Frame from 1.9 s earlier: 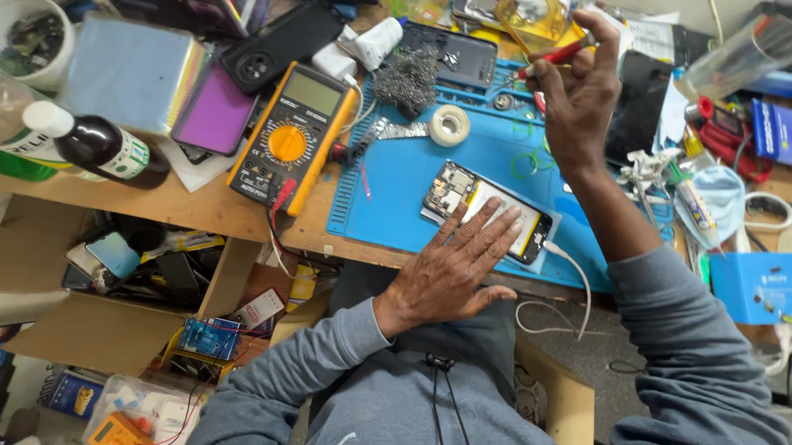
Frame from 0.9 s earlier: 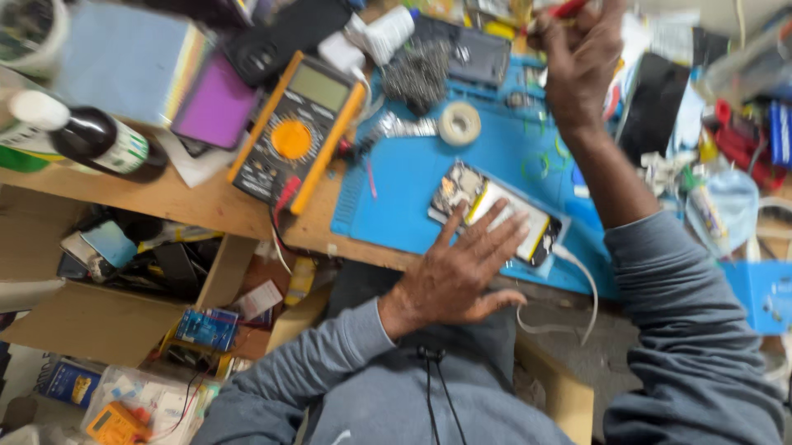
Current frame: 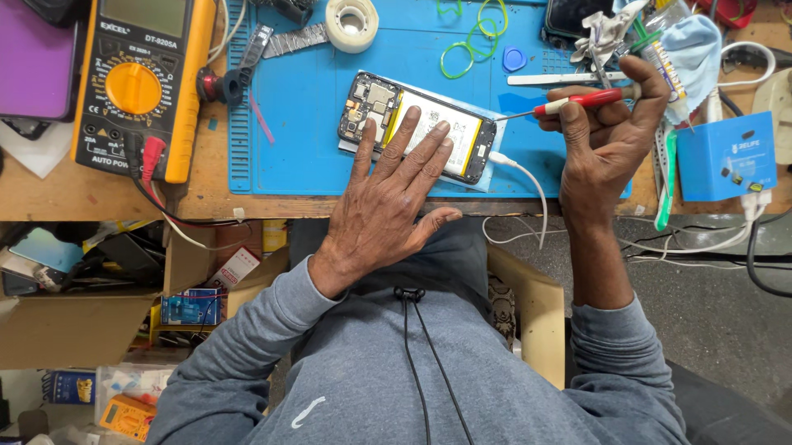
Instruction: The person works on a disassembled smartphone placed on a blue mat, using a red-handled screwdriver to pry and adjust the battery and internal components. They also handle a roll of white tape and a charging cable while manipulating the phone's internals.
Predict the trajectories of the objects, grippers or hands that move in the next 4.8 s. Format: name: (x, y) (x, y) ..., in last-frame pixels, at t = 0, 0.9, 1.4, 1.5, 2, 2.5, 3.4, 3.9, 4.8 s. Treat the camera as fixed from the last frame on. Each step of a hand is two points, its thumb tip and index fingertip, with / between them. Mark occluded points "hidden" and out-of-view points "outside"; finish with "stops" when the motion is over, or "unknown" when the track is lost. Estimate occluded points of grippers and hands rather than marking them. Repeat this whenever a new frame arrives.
red-handled screwdriver: (582, 101) (581, 108) (577, 113) (573, 111) (549, 90) (539, 91) (544, 85) (526, 93) (530, 92)
right hand: (563, 100)/(619, 69) (566, 106)/(624, 79) (555, 110)/(615, 85) (547, 110)/(605, 79) (516, 91)/(548, 46) (516, 103)/(547, 61) (513, 93)/(544, 51) (506, 94)/(541, 54) (503, 102)/(536, 60)

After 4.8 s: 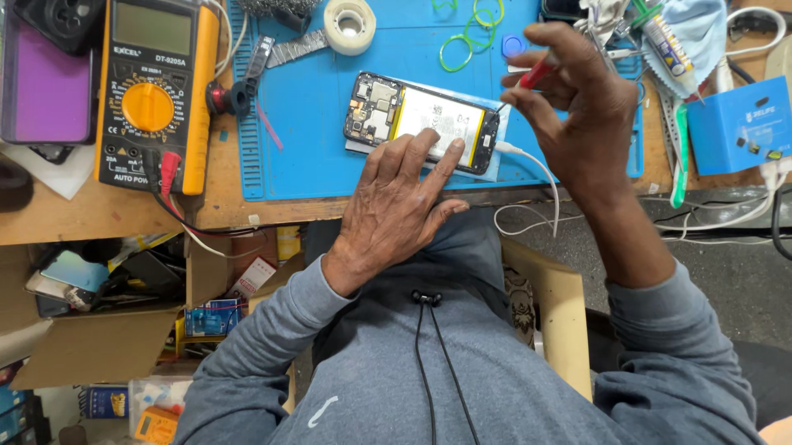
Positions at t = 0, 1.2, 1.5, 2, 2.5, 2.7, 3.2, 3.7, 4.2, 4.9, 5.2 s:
red-handled screwdriver: (532, 77) outside outside outside outside outside (567, 102) stops
left hand: (465, 208)/(459, 143) (481, 212)/(465, 144) (482, 213)/(466, 144) (481, 208)/(463, 143) (482, 209)/(463, 142) (474, 202)/(460, 144) (456, 188)/(454, 152) (462, 198)/(457, 151) (478, 211)/(478, 152) stops
right hand: (505, 90)/(536, 44) outside outside outside outside outside (544, 102)/(591, 56) (542, 108)/(586, 62) stops

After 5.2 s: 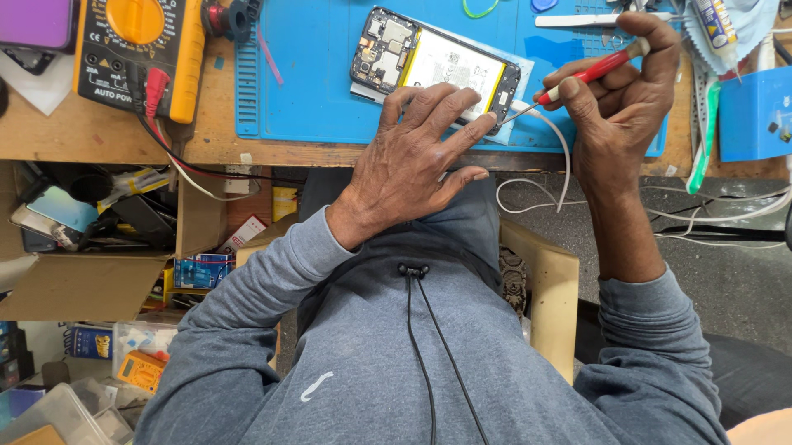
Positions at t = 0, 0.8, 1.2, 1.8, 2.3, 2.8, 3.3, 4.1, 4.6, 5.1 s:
red-handled screwdriver: (589, 73) (598, 83) (593, 85) (558, 108) (548, 111) (550, 107) (543, 96) (528, 114) (553, 101) (592, 59)
left hand: (484, 180)/(493, 117) (480, 182)/(493, 126) (479, 181)/(490, 121) (476, 200)/(480, 112) (473, 197)/(479, 111) (470, 195)/(478, 111) (468, 195)/(477, 112) (465, 194)/(475, 110) (467, 193)/(478, 111) (476, 185)/(489, 113)
right hand: (559, 78)/(619, 32) (564, 89)/(631, 46) (556, 94)/(625, 50) (519, 117)/(567, 66) (513, 115)/(547, 74) (520, 118)/(555, 82) (511, 110)/(542, 68) (510, 119)/(519, 89) (535, 99)/(584, 58) (561, 90)/(584, 41)

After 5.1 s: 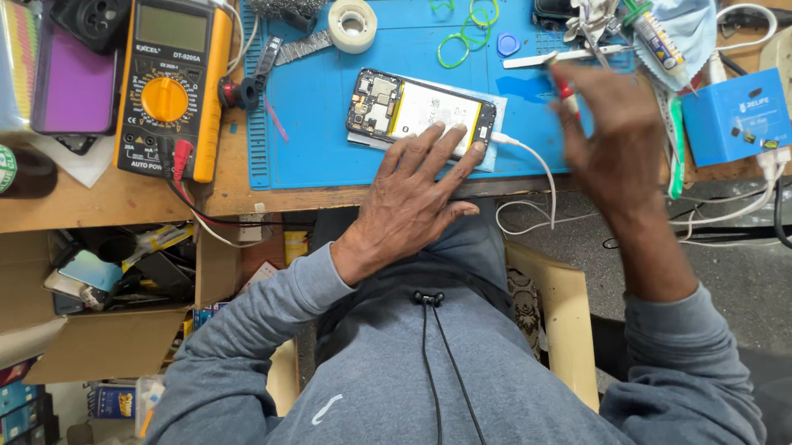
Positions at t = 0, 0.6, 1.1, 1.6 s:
red-handled screwdriver: (563, 87) (512, 85) (515, 95) (515, 95)
left hand: (476, 209)/(478, 143) (378, 163)/(348, 98) (362, 150)/(326, 79) (346, 151)/(305, 82)
right hand: (543, 115)/(556, 71) (473, 169)/(471, 96) outside outside

